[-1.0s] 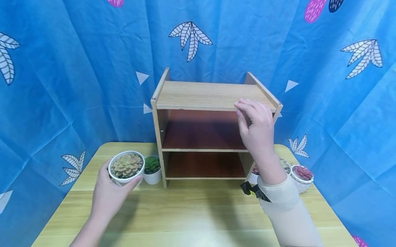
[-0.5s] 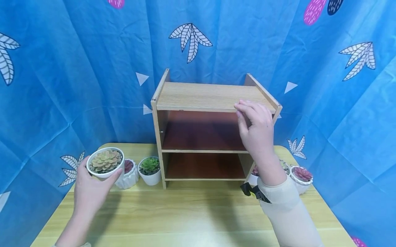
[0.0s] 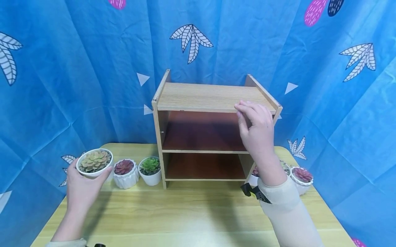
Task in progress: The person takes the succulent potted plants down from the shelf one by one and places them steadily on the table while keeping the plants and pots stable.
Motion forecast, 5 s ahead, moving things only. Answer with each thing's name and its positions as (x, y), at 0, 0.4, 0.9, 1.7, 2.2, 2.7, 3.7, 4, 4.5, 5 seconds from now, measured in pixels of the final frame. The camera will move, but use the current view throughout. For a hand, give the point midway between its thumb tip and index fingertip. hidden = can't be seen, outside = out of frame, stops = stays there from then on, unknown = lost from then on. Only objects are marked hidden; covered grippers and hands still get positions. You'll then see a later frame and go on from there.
pale yellow-green succulent in a white pot: (95, 165) (95, 167) (93, 168) (96, 174) stops
left hand: (91, 163) (88, 166) (87, 167) (88, 173) (88, 174) (89, 174) (84, 172) (88, 170) (97, 165) unknown

